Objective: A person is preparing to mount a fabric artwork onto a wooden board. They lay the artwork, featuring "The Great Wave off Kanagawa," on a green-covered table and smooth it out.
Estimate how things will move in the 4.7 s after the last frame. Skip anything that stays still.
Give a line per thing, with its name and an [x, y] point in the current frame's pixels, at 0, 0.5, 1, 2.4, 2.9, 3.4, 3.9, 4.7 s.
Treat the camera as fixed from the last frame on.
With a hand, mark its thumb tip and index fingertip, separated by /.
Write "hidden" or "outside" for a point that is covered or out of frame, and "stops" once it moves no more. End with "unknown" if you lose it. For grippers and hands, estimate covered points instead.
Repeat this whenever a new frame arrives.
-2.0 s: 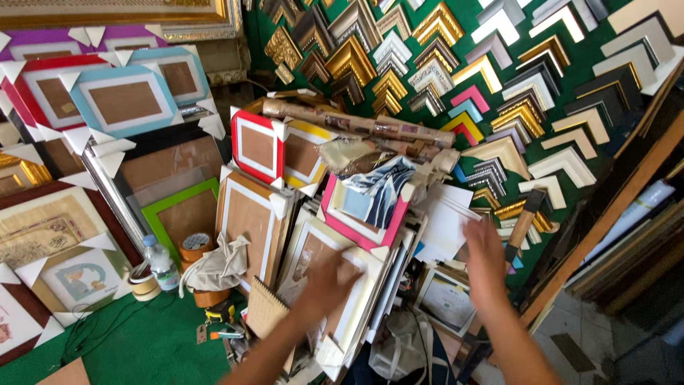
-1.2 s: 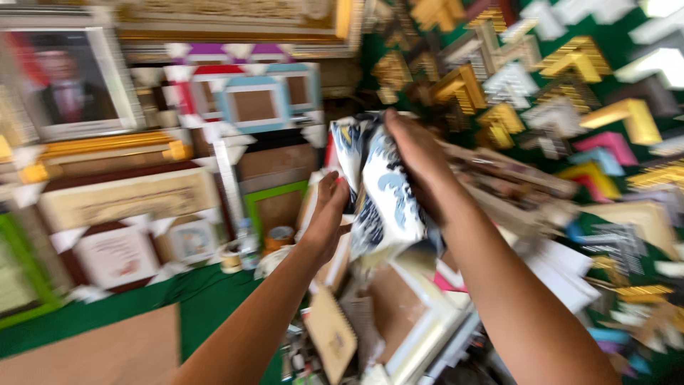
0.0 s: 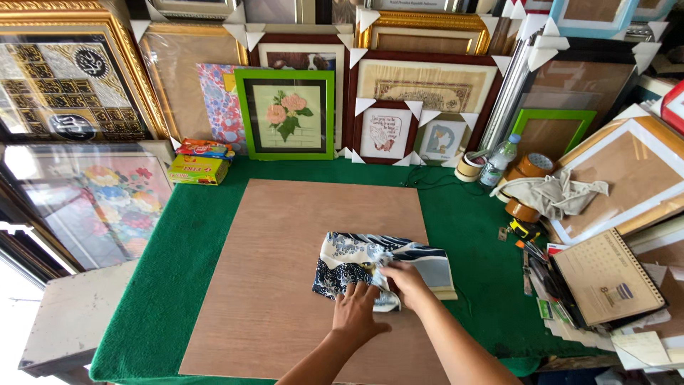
Great Wave print fabric: [382, 267] [388, 267] [362, 262] [335, 260] [320, 155] [321, 154] [326, 229] [325, 264]
left hand: [389, 331]/[377, 299] [366, 255]/[367, 266] [316, 194]/[325, 206] [243, 178]/[259, 177] [182, 31]/[181, 39] [139, 117]/[135, 134] [202, 317]/[214, 292] [172, 361]/[182, 352]
right hand: [378, 270]/[378, 265] [378, 250]/[380, 254] [365, 255]/[363, 251] [360, 230]/[363, 221] [459, 79]/[463, 70] [497, 158]/[489, 151] [446, 299]/[427, 285] [462, 352]/[442, 331]

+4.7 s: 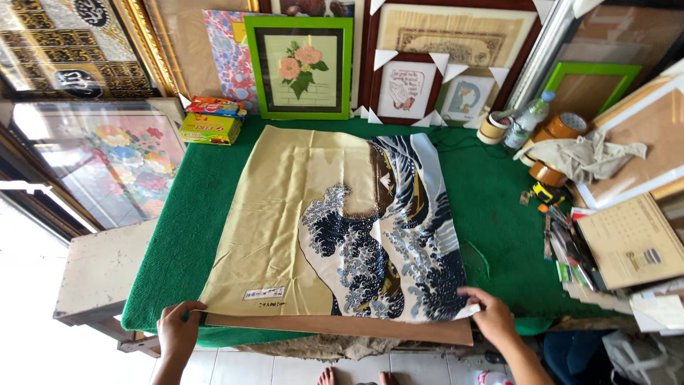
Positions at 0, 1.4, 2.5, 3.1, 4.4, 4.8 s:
Great Wave print fabric: [342, 225] [341, 234] [338, 237] [338, 235] [292, 240] [314, 242]
left hand: [197, 312]/[205, 304] [195, 321]/[191, 321] [195, 318]/[188, 328] [322, 320]/[324, 324] [173, 283]/[177, 280] [188, 238]/[183, 241]
right hand: [477, 310]/[457, 291] [472, 338]/[475, 341] [474, 342]/[481, 343] [472, 338]/[474, 341] [420, 267]/[418, 256] [395, 321]/[399, 311]

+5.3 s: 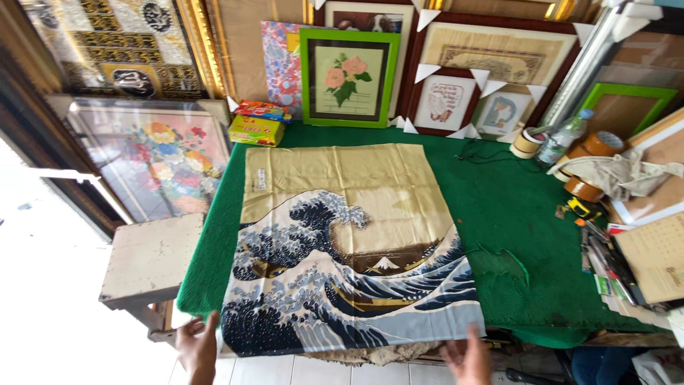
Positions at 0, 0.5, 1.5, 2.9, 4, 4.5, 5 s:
Great Wave print fabric: [347, 244] [347, 242] [347, 240] [346, 234] [292, 207] [257, 142] [322, 49]
left hand: [215, 312]/[201, 319] [218, 346]/[211, 350] [274, 272]/[252, 252] [329, 261]/[315, 235] [354, 183]/[354, 176] [193, 17]/[198, 8] outside
right hand: [471, 322]/[465, 328] [480, 325]/[483, 330] [407, 295]/[411, 269] [458, 269]/[467, 272] [341, 207]/[337, 192] [393, 109]/[416, 119] outside

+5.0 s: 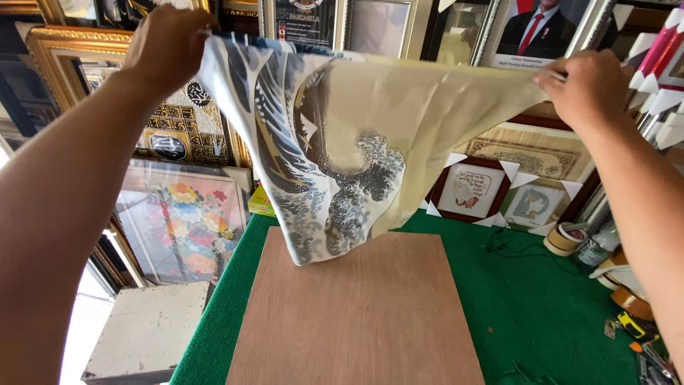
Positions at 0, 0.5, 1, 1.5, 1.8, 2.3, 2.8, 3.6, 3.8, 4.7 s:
Great Wave print fabric: [347, 139] [363, 221] [360, 302] [356, 329] [356, 343] [357, 344] [356, 344] [333, 360] [347, 355] [376, 340]
brown wooden board: [355, 315] [355, 315] [355, 315] [355, 315] [355, 315] [355, 315] [275, 250] hidden hidden hidden
left hand: [211, 31]/[219, 32] [197, 206]/[211, 199] [212, 375]/[230, 361] outside outside outside outside outside outside outside
right hand: [532, 74]/[544, 68] [578, 257]/[569, 245] outside outside outside outside outside outside [481, 382]/[471, 377] outside

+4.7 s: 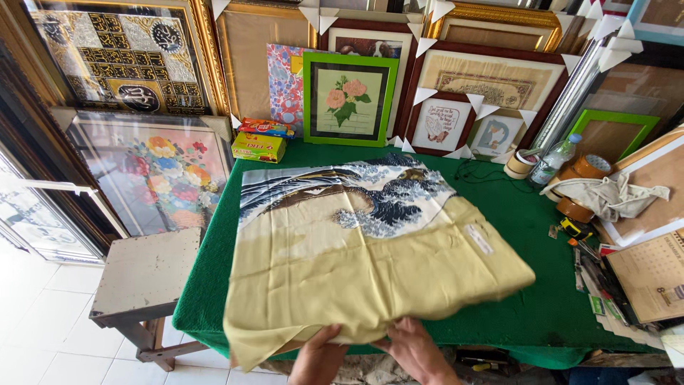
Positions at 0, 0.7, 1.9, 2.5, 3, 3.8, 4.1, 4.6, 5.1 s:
Great Wave print fabric: [358, 244] [371, 240] [353, 254] [355, 256] [358, 254] [356, 256] [355, 256] [354, 260] [350, 259]
left hand: [337, 326]/[344, 300] [242, 240]/[271, 242] [238, 343]/[232, 350] [226, 348]/[223, 352] [240, 353]/[235, 355] [237, 358]/[228, 360] [232, 360]/[231, 359] [224, 361]/[218, 364] [224, 361]/[220, 359]
right hand: [390, 326]/[383, 302] [464, 284]/[454, 283] [476, 312]/[480, 316] [485, 326]/[490, 334] [485, 334]/[492, 337] [485, 335]/[486, 343] [494, 336]/[495, 342] [488, 344]/[487, 346] [486, 343]/[490, 343]

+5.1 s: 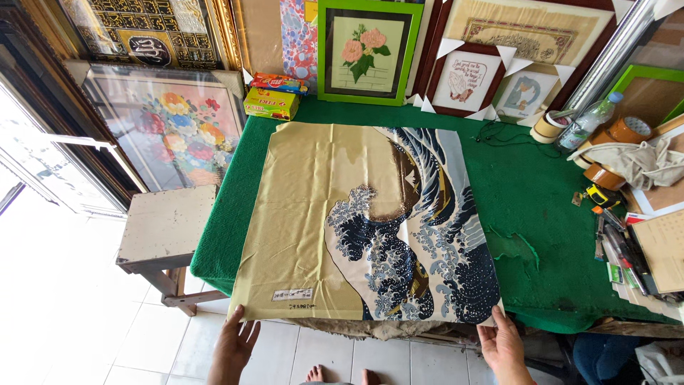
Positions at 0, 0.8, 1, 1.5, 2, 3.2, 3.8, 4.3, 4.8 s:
Great Wave print fabric: [363, 219] [364, 218] [365, 217] [364, 217] [350, 224] [359, 204] [338, 219] stops
left hand: [241, 307]/[238, 306] [245, 293]/[238, 302] [242, 299]/[233, 306] [245, 301]/[241, 297] [294, 294]/[301, 281] [246, 287]/[267, 282] [220, 306]/[217, 304] [205, 306]/[200, 311] [207, 313]/[203, 317]
right hand: [495, 305]/[499, 306] [499, 303]/[500, 305] [499, 304]/[499, 306] [495, 303]/[494, 308] [472, 325]/[461, 309] [366, 270]/[359, 259] [460, 300]/[464, 299] [470, 298]/[470, 305] [479, 302]/[478, 303]

